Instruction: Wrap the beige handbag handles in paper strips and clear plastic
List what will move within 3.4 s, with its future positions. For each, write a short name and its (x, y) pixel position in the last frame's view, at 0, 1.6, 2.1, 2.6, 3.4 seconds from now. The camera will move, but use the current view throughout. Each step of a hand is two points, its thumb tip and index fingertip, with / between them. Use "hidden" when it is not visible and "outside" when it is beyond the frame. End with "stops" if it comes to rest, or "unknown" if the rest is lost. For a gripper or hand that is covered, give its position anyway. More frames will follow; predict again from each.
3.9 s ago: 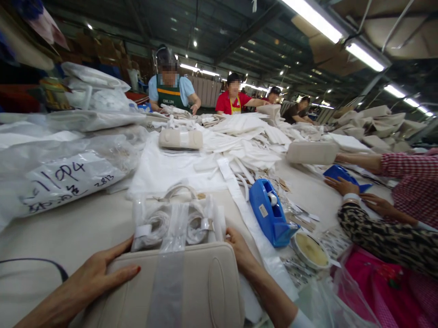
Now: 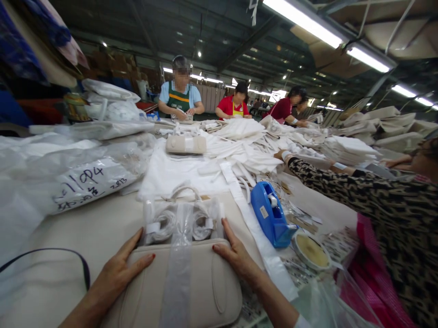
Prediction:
beige handbag with wrapped handles: (183, 269) hidden hidden (194, 217) (171, 236)
white padding strip: hidden hidden (242, 169) (152, 193) (96, 216)

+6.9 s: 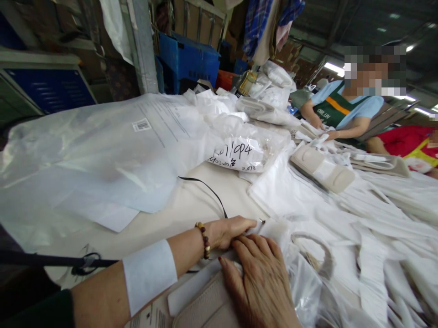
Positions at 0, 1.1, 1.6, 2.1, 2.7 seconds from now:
beige handbag with wrapped handles: (260, 293) (265, 283) (265, 293) (272, 301) (273, 318)
white padding strip: (202, 281) (216, 283) (235, 251) (253, 228) hidden
left hand: (261, 225)/(255, 237) (204, 287)/(213, 301) (223, 279)/(211, 280) (220, 262)/(215, 277) (244, 268)/(238, 227)
right hand: (225, 255)/(227, 247) (235, 270)/(232, 251) (236, 263)/(229, 245) (231, 250)/(230, 259) (253, 243)/(246, 243)

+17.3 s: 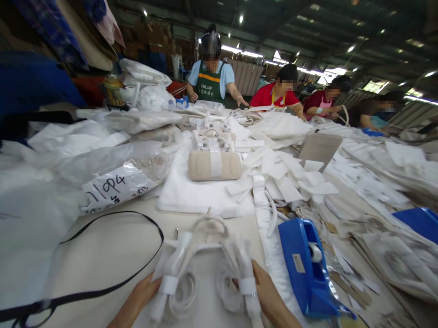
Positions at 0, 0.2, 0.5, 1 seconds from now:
beige handbag with wrapped handles: (204, 290) (205, 304) outside outside
right hand: (239, 277)/(237, 270) (246, 282)/(248, 276) outside/(261, 318) outside/(261, 325)

